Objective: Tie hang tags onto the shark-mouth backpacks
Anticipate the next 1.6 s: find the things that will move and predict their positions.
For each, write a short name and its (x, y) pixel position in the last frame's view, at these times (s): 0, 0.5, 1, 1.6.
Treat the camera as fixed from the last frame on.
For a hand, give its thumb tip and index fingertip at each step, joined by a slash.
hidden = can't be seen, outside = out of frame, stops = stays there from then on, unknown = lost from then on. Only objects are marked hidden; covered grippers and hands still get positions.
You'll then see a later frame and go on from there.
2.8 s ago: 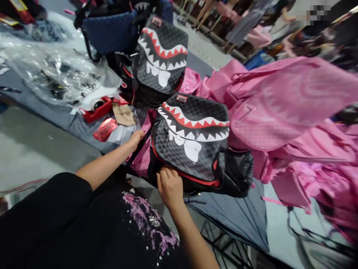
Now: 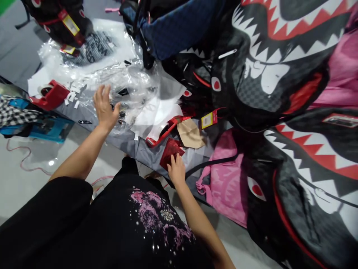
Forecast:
clear plastic bag of tags: (120, 96) (58, 38) (67, 28) outside
left hand: (123, 103)/(109, 86) (106, 87)/(115, 84) (101, 83)/(112, 78) (101, 67)/(106, 66)

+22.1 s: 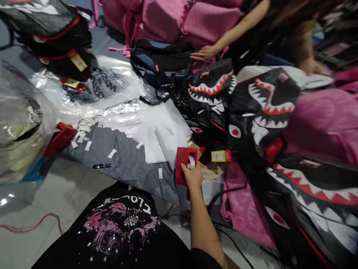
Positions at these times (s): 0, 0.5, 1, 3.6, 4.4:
clear plastic bag of tags: hidden hidden (93, 111) (94, 137) (94, 137)
red tape dispenser: (186, 164) (193, 170) (183, 167) (184, 163) (187, 164)
right hand: (183, 164)/(196, 161) (188, 171)/(202, 170) (179, 169)/(192, 164) (179, 165)/(194, 161) (184, 167)/(192, 159)

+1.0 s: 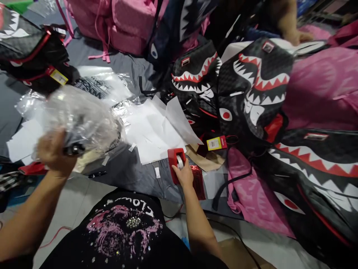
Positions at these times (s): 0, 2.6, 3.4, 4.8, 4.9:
clear plastic bag of tags: (78, 123) (86, 148) stops
red tape dispenser: (177, 164) (177, 159) (181, 160) (193, 167) (194, 169)
left hand: (82, 141)/(71, 132) (142, 114)/(152, 107) (163, 124)/(175, 118) unknown
right hand: (174, 166)/(187, 159) (173, 162)/(187, 155) (178, 163)/(185, 154) (188, 169)/(203, 167) (188, 171)/(204, 170)

